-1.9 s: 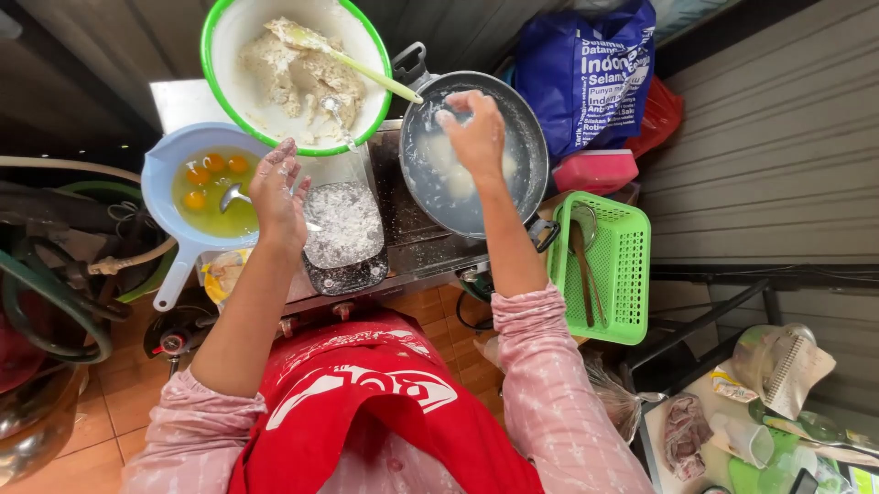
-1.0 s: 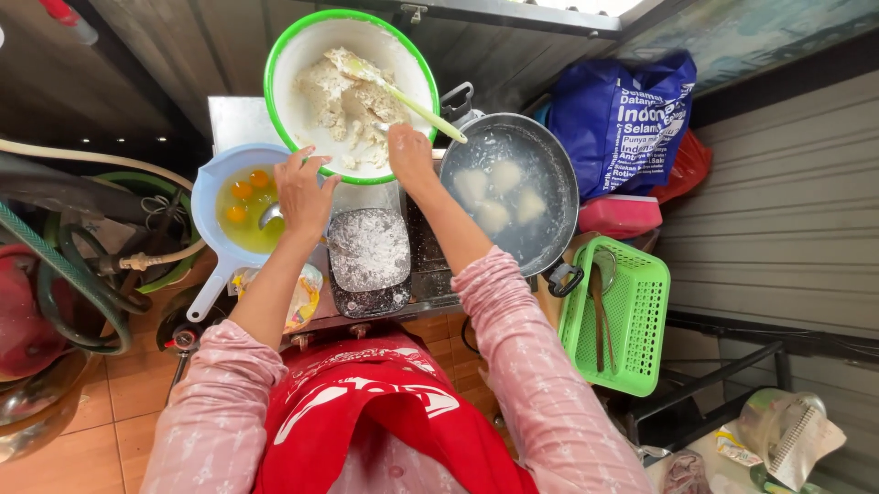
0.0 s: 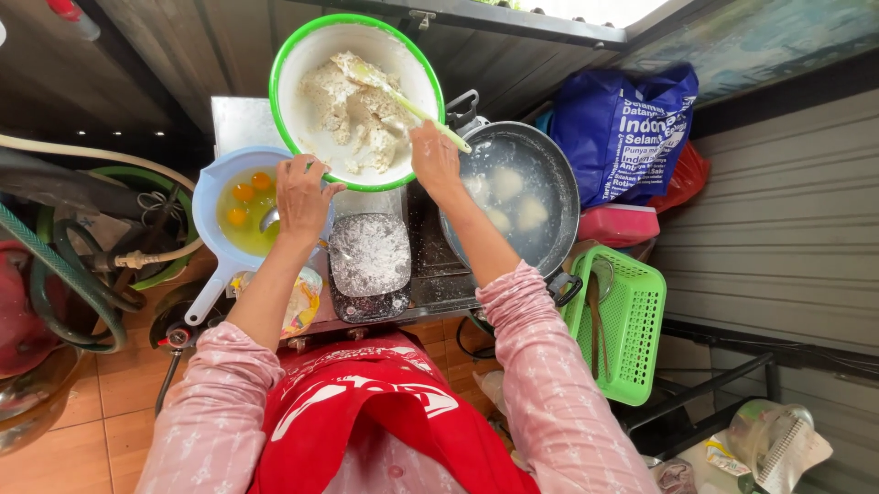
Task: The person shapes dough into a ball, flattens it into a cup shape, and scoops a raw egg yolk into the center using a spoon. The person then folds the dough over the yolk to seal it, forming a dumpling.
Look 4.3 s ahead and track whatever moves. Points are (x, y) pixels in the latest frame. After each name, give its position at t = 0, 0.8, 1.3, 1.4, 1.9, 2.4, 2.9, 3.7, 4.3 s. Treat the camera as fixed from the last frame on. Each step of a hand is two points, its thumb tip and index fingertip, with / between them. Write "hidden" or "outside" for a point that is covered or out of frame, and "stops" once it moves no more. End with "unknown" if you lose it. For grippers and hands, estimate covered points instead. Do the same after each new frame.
metal dough spoon: (409, 134) (406, 137) (391, 159) (385, 160) (353, 153) (380, 157) (419, 255) (408, 280) (419, 281)
ball of white dough: hidden (388, 147) (371, 159) (364, 161) (325, 139) (352, 121) (390, 218) (376, 239) (384, 240)
left hand: (340, 182)/(325, 172) (342, 182)/(326, 172) (342, 183)/(324, 171) (343, 183)/(324, 166) (340, 184)/(311, 158) (332, 181)/(319, 164) (294, 204)/(286, 186) (276, 240)/(264, 224) (272, 241)/(260, 224)
right hand: (420, 146)/(420, 150) (419, 140)/(418, 145) (398, 162)/(400, 164) (394, 170)/(395, 169) (360, 162)/(356, 162) (384, 161)/(381, 155) (423, 256)/(421, 249) (416, 280)/(417, 277) (422, 275)/(423, 271)

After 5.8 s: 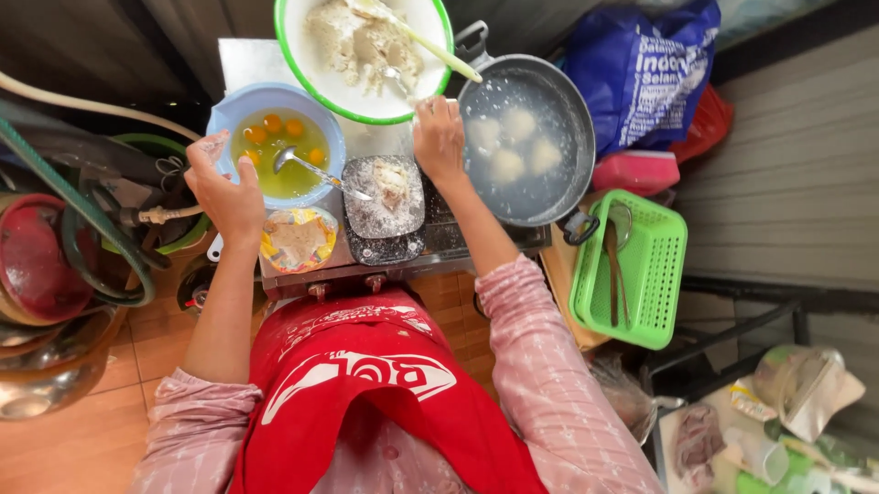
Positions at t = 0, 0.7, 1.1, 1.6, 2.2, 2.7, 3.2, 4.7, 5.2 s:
left hand: (240, 161)/(224, 139) (258, 180)/(244, 160) (254, 189)/(241, 168) (258, 189)/(246, 166) (269, 188)/(263, 173) (244, 191)/(235, 179) (250, 188)/(246, 171) (272, 222)/(266, 200) (270, 211)/(265, 199)
right hand: (427, 119)/(416, 101) (433, 267)/(410, 239) (429, 278)/(396, 243) (434, 279)/(409, 244) (392, 265)/(370, 249) (408, 255)/(390, 240) (413, 271)/(387, 253) (285, 242)/(288, 245) (304, 231)/(302, 225)

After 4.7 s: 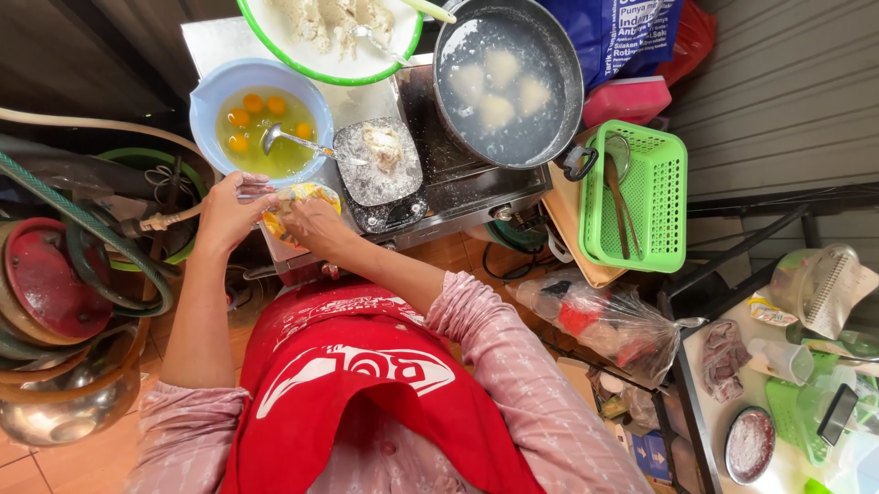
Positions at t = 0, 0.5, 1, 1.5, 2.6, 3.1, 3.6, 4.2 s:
left hand: (275, 201)/(264, 180) (270, 190)/(263, 179) (254, 174)/(249, 165) (250, 163)/(245, 152) (252, 158)/(251, 147) (257, 163)/(257, 156) (285, 192)/(281, 180) (293, 202)/(283, 186)
right hand: (291, 223)/(294, 226) (309, 206)/(305, 199) (373, 130)/(372, 118) (370, 145)/(370, 137) (370, 108)/(372, 112) (400, 3)/outside (385, 114)/(376, 98) (304, 225)/(303, 227)

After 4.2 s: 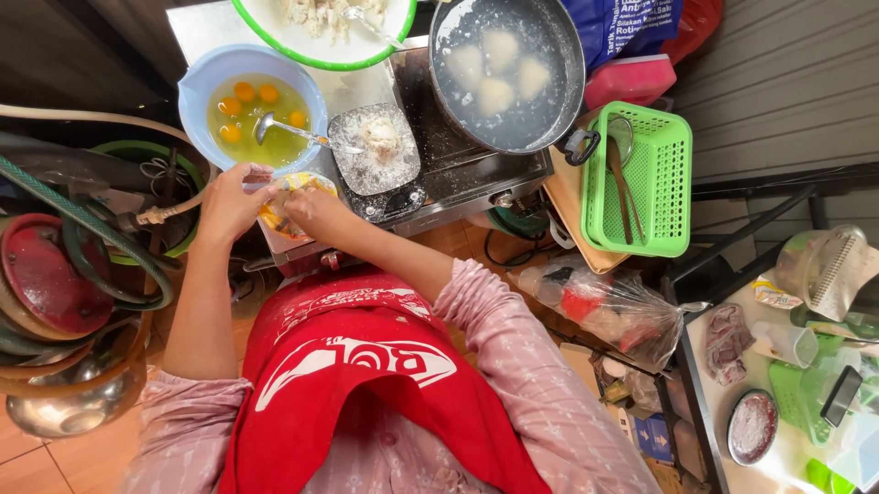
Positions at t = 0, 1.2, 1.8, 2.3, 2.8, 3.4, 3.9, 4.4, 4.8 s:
ball of white dough: (380, 136) (378, 138) (380, 146) (381, 146) (381, 147) (380, 148) (371, 153) (379, 151) (369, 147)
left hand: (279, 191)/(270, 174) (257, 164)/(250, 152) (256, 159)/(249, 146) (257, 157)/(252, 143) stops
right hand: (294, 214)/(293, 216) (380, 132)/(371, 124) (381, 169)/(365, 143) (372, 163)/(357, 133) (376, 158)/(368, 150) (374, 158)/(365, 151) (364, 173)/(352, 134) (376, 157)/(370, 145) (354, 160)/(361, 119)

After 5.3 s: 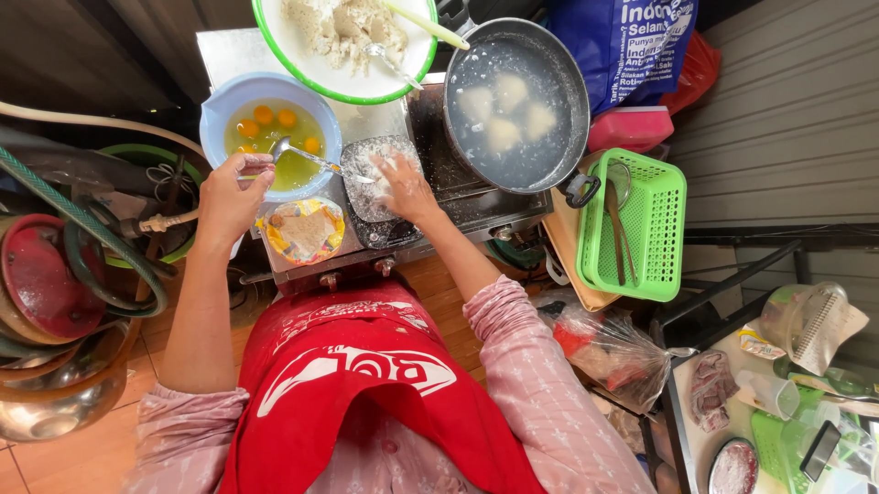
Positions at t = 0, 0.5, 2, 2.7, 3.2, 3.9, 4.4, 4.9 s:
ball of white dough: (382, 178) (411, 167) (412, 160) (373, 171) (380, 169) (414, 164) (398, 162) (412, 174)
left hand: (269, 174)/(267, 160) (270, 174)/(267, 159) (302, 171)/(300, 159) (358, 144)/(391, 144) (360, 140)/(384, 140) (375, 126)/(393, 114) (387, 118)/(399, 108) (354, 117)/(370, 107)
right hand: (375, 199)/(368, 153) (433, 140)/(400, 142) (443, 124)/(398, 121) (358, 156)/(353, 152) (383, 136)/(379, 114) (432, 140)/(410, 140) (432, 141)/(397, 136) (421, 152)/(405, 159)

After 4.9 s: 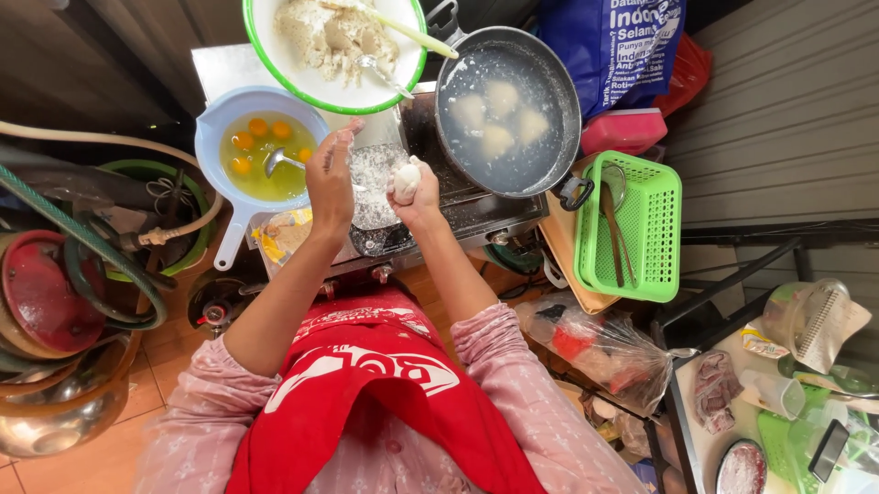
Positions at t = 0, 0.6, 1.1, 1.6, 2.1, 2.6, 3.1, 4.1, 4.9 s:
ball of white dough: (407, 182) (398, 179) (409, 178) (411, 187) (405, 184) (258, 190) (218, 192) (242, 185) (399, 183)
left hand: (344, 129)/(361, 118) (339, 134)/(354, 123) (338, 135)/(350, 124) (341, 143)/(354, 131) (348, 149)/(359, 135) (219, 157)/(234, 156) (190, 168)/(194, 164) (220, 161)/(226, 150) (387, 148)/(366, 138)
right hand: (415, 160)/(399, 167) (422, 137)/(393, 158) (436, 137)/(393, 151) (420, 152)/(408, 169) (424, 147)/(395, 169) (338, 156)/(329, 158) (293, 246)/(298, 248) (312, 221)/(306, 211) (402, 155)/(391, 164)

